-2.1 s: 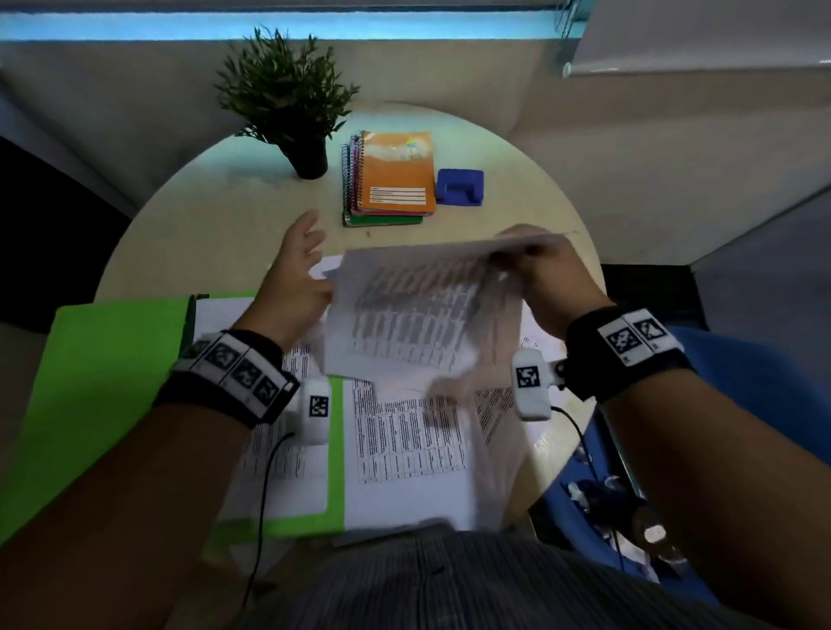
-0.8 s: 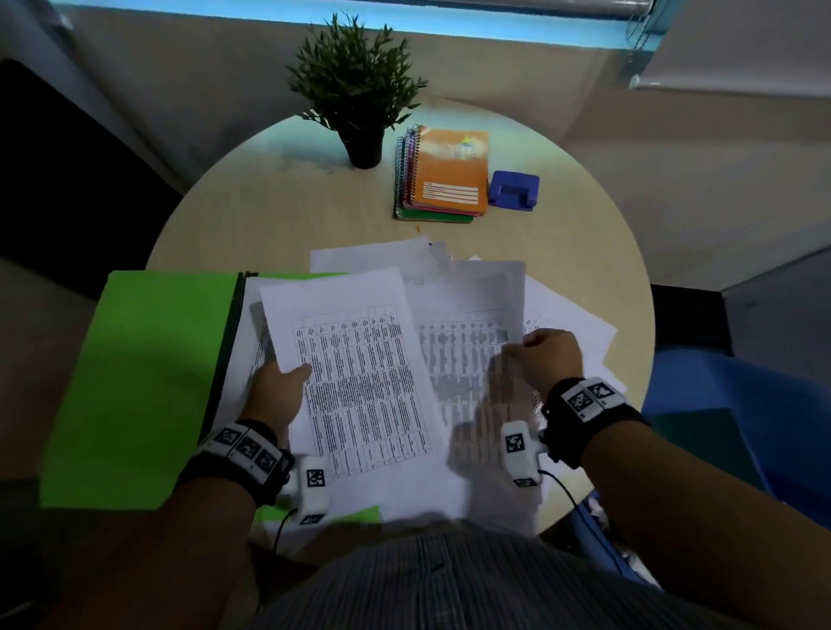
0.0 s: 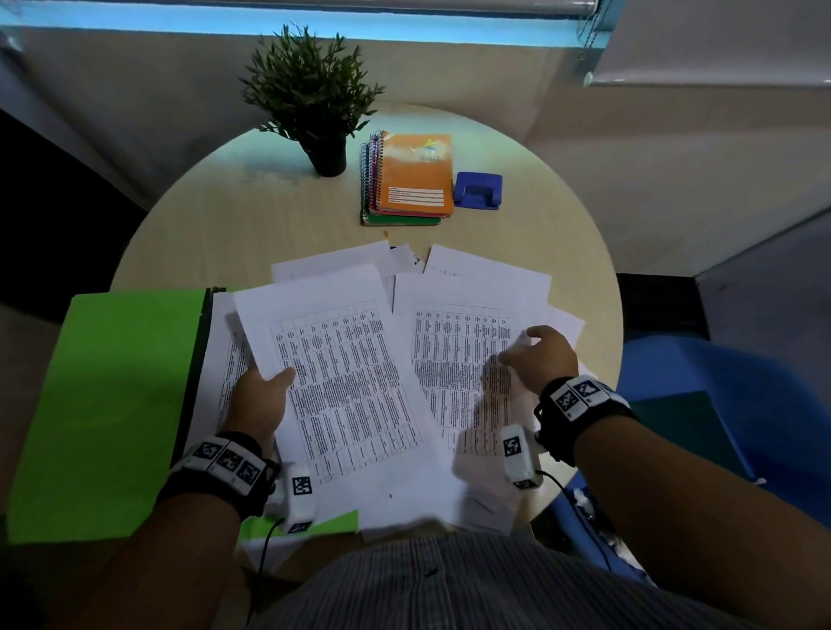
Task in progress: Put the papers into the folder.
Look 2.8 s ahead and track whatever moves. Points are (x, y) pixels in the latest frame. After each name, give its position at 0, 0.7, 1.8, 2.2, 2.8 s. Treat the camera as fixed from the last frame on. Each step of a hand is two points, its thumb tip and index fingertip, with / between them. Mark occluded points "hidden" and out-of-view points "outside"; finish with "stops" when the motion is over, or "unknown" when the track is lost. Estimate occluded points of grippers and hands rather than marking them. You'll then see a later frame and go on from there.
stack of printed papers: (344, 387) (407, 389) (456, 280) (455, 284) (460, 305)
left hand: (293, 369)/(291, 362) (352, 360)/(355, 353) (391, 293)/(367, 259) (363, 286)/(355, 255) (378, 310)/(382, 279)
right hand: (503, 350)/(523, 334) (497, 347)/(491, 342) (513, 309)/(506, 310) (534, 303)/(527, 297) (526, 325)/(522, 308)

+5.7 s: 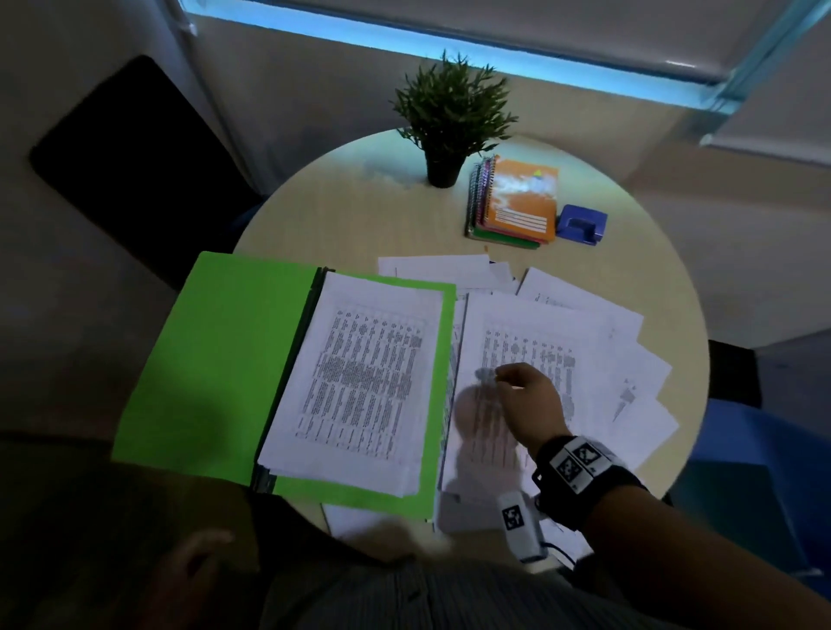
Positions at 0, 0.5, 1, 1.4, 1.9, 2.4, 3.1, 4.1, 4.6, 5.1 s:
stack of printed papers: (519, 390) (519, 390) (547, 417) (559, 429) (568, 428) (596, 376) (617, 294) (604, 304) (571, 313) hidden
right hand: (500, 381)/(494, 376) (608, 406)/(604, 402) (584, 415)/(604, 424) (583, 417)/(596, 433) (595, 424)/(594, 416) (626, 381)/(627, 371) (643, 330)/(645, 311) (657, 337)/(655, 309) (615, 352)/(609, 326) unknown

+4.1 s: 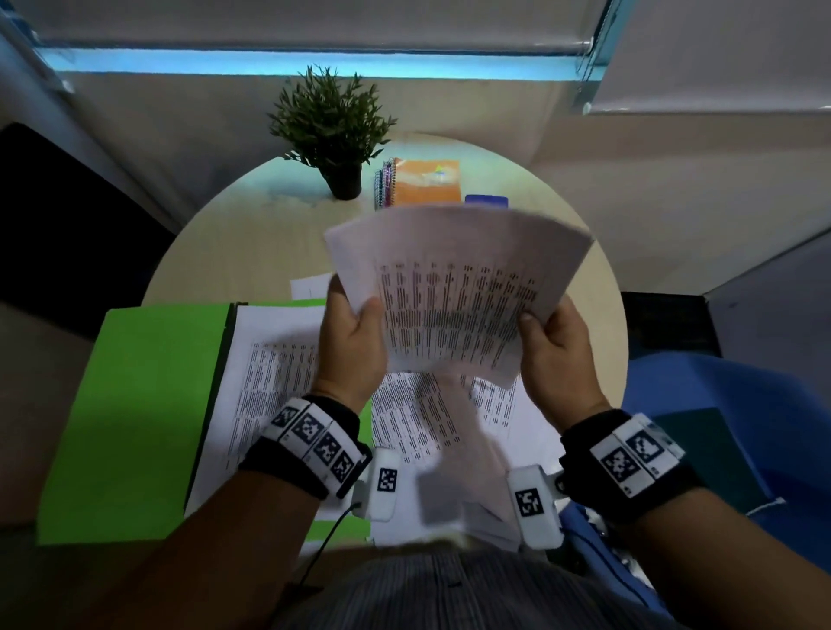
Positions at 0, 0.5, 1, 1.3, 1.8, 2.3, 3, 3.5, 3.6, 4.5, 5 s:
stack of printed papers: (454, 296) (456, 306) hidden hidden hidden (263, 396) stops
bunch of printed papers: hidden hidden (478, 343) (478, 343) (478, 343) (478, 343) (457, 362) (437, 373) (388, 359) (275, 419) (349, 385)
left hand: (374, 296)/(371, 265) (278, 420)/(288, 419) unknown
right hand: (527, 316)/(513, 290) (510, 334)/(498, 311) unknown

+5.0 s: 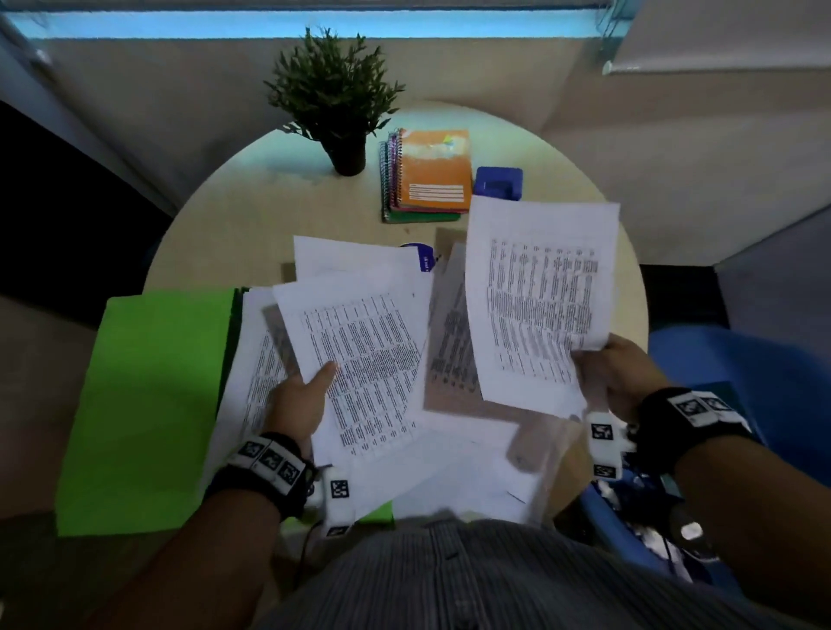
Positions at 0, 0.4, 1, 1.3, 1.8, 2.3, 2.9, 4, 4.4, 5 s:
bunch of printed papers: (364, 370) (378, 369) (277, 312) (420, 364) (454, 309) (481, 269) (435, 347) (336, 385) (374, 365) (325, 387)
left hand: (334, 359)/(332, 368) (358, 364)/(360, 372) (241, 332)/(231, 340) (342, 361)/(355, 379) (406, 327)/(401, 321) (415, 282)/(406, 271) (430, 290)/(410, 216) (291, 403)/(290, 403) (333, 382)/(337, 373) (284, 394)/(278, 386)
right hand: (573, 359)/(563, 350) (543, 400)/(539, 403) (513, 362)/(505, 350) (491, 398)/(488, 397) (506, 342)/(501, 322) (527, 297)/(542, 269) (454, 287)/(435, 292) (525, 330)/(532, 328) (539, 357)/(528, 341) (514, 337)/(522, 328)

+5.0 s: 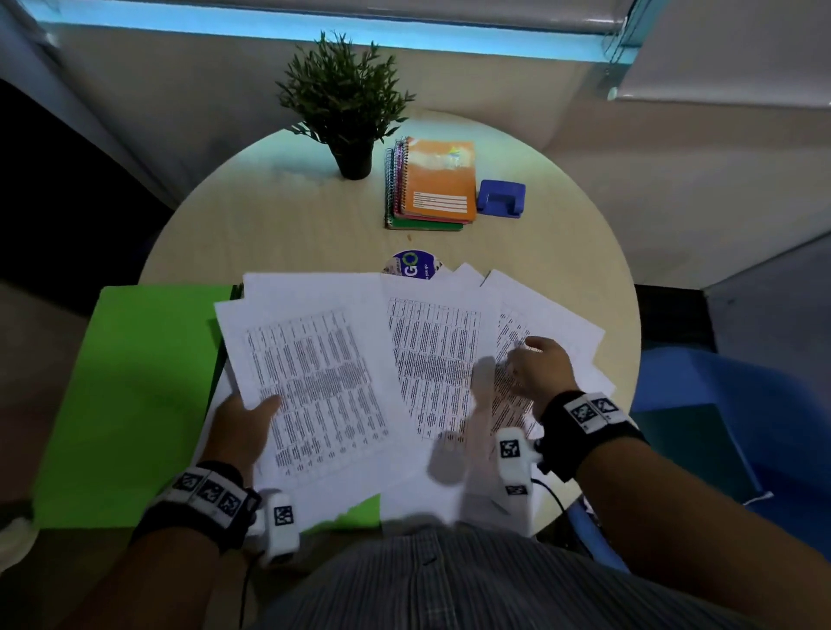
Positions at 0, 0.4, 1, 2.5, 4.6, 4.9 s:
bunch of printed papers: (318, 390) (316, 404) (357, 393) (482, 212) (250, 397) (246, 402)
left hand: (278, 395)/(272, 386) (275, 409)/(274, 402) (313, 386)/(313, 364) (401, 281)/(393, 274) unknown
right hand: (510, 349)/(518, 341) (450, 372)/(463, 369) (563, 345)/(565, 354) (541, 273)/(542, 254) (351, 396)/(341, 390) (339, 390)/(337, 388)

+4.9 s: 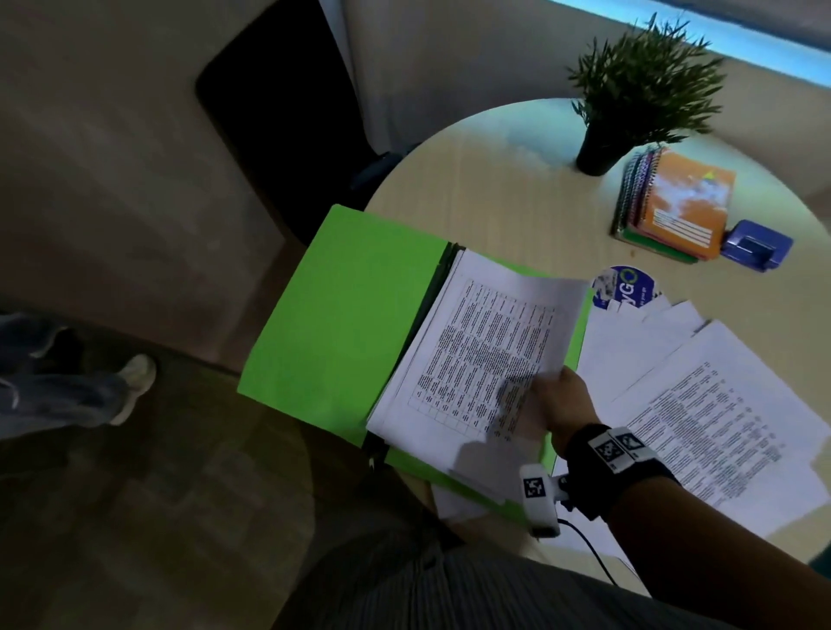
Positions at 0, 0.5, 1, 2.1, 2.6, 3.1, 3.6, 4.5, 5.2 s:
bunch of printed papers: (480, 364) (504, 360) stops
printed sheet of paper: (701, 429) (701, 429) (701, 429) (720, 432) (547, 337) (540, 352) (543, 351) (569, 385) (558, 377)
printed sheet of paper: hidden hidden hidden hidden (630, 436) (630, 436) (623, 433) (639, 393) (576, 438)
right hand: (535, 381)/(529, 378) (564, 370)/(571, 352) (711, 447)/(699, 441) (792, 461)/(783, 468) (769, 462)/(778, 441) (662, 453)/(719, 428) (670, 459)/(721, 418) (713, 468)/(679, 465) (639, 492)/(615, 492)

